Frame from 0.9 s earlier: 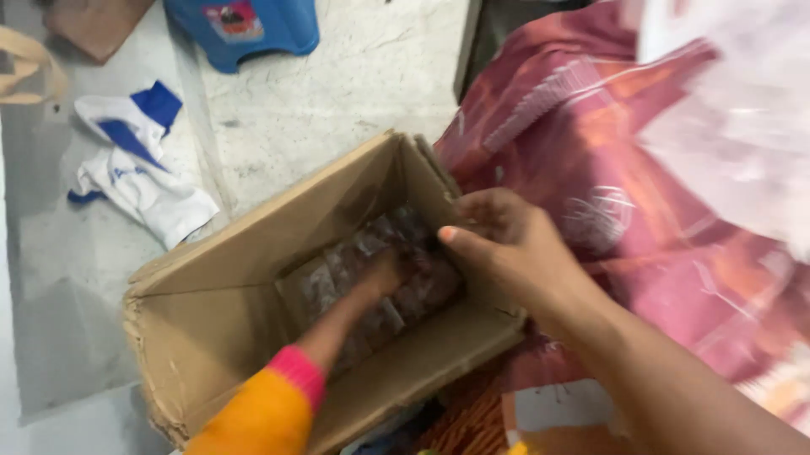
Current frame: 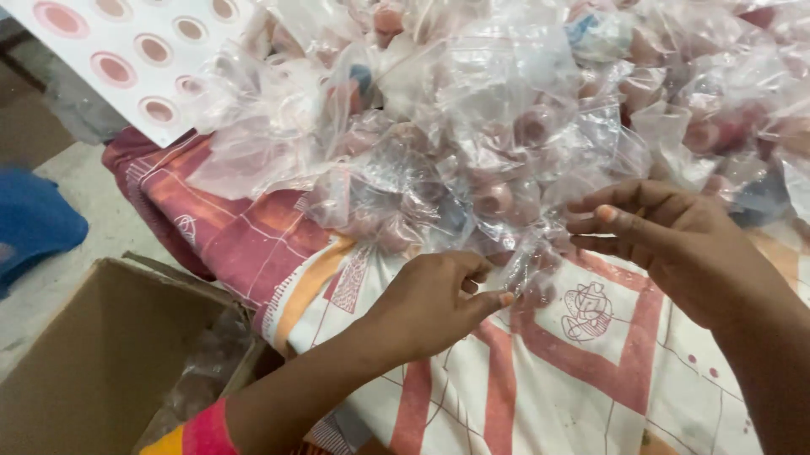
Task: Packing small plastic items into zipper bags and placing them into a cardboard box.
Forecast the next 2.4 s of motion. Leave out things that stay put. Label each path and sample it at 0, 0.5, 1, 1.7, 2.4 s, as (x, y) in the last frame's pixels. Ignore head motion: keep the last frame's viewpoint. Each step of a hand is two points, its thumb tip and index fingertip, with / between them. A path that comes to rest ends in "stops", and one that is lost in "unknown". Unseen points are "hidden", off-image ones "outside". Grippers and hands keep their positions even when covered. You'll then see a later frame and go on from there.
small clear zipper bag of pink plastic items: (526, 269) (513, 278) (493, 257) (485, 260) (454, 232)
left hand: (507, 302)/(484, 275) (514, 264)/(501, 262) (482, 272)/(478, 235) (458, 312)/(459, 240) (459, 255)/(454, 233)
right hand: (606, 209)/(585, 204) (546, 270)/(531, 254) (536, 241)/(519, 238) (526, 242)/(509, 250) (501, 279)/(499, 243)

